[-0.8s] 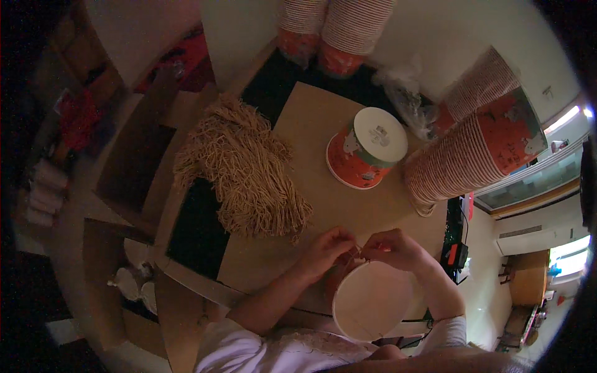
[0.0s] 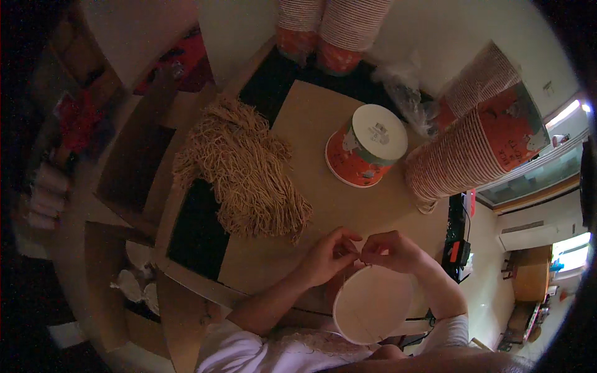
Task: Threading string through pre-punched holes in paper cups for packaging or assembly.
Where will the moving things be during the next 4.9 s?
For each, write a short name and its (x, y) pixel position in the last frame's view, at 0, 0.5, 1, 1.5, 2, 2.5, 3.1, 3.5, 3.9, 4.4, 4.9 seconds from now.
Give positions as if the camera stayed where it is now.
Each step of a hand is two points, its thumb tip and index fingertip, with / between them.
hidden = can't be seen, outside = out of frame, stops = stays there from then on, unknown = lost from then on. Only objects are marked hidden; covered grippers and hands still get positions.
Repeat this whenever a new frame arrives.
orange paper cup with white interior: (370, 301) (371, 301) (372, 302) (371, 302) (371, 304) (370, 304) (370, 305) (371, 302) (371, 302) (357, 301) (356, 307)
left hand: (355, 256)/(357, 241) (355, 257)/(358, 249) (354, 258)/(355, 251) (355, 256)/(357, 250) (356, 255)/(357, 253) (347, 243)/(352, 249) (352, 245)/(352, 243) (356, 253)/(355, 255) (352, 251)/(352, 252) (355, 253)/(353, 252) (356, 254)/(352, 250)
right hand: (365, 260)/(365, 258) (365, 258)/(365, 257) (364, 258)/(364, 257) (365, 257)/(364, 256) (366, 258)/(365, 258) (368, 259)/(368, 258) (369, 258)/(368, 258) (371, 246)/(369, 247) (364, 254)/(369, 252) (371, 248)/(368, 245) (369, 251)/(367, 252)

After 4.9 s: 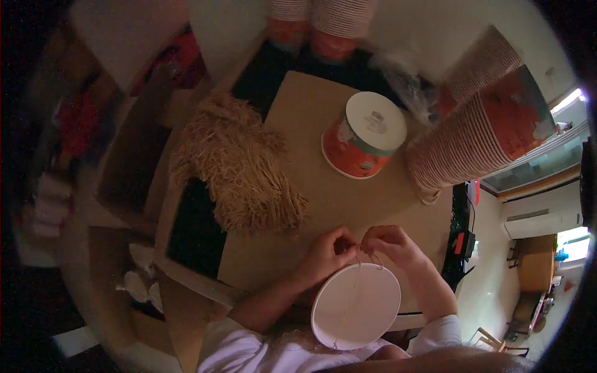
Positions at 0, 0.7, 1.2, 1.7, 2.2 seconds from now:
piece of tan string: (362, 253) (361, 261) (367, 264) (365, 268) (366, 271)
left hand: (355, 250)/(351, 246) (343, 260)/(342, 246) (361, 262)/(360, 262) (360, 265)/(359, 263) (355, 264)/(354, 262)
right hand: (368, 246)/(366, 248) (370, 265)/(368, 266) (374, 264)/(375, 258) (368, 267)/(371, 263) (371, 274)/(371, 270)

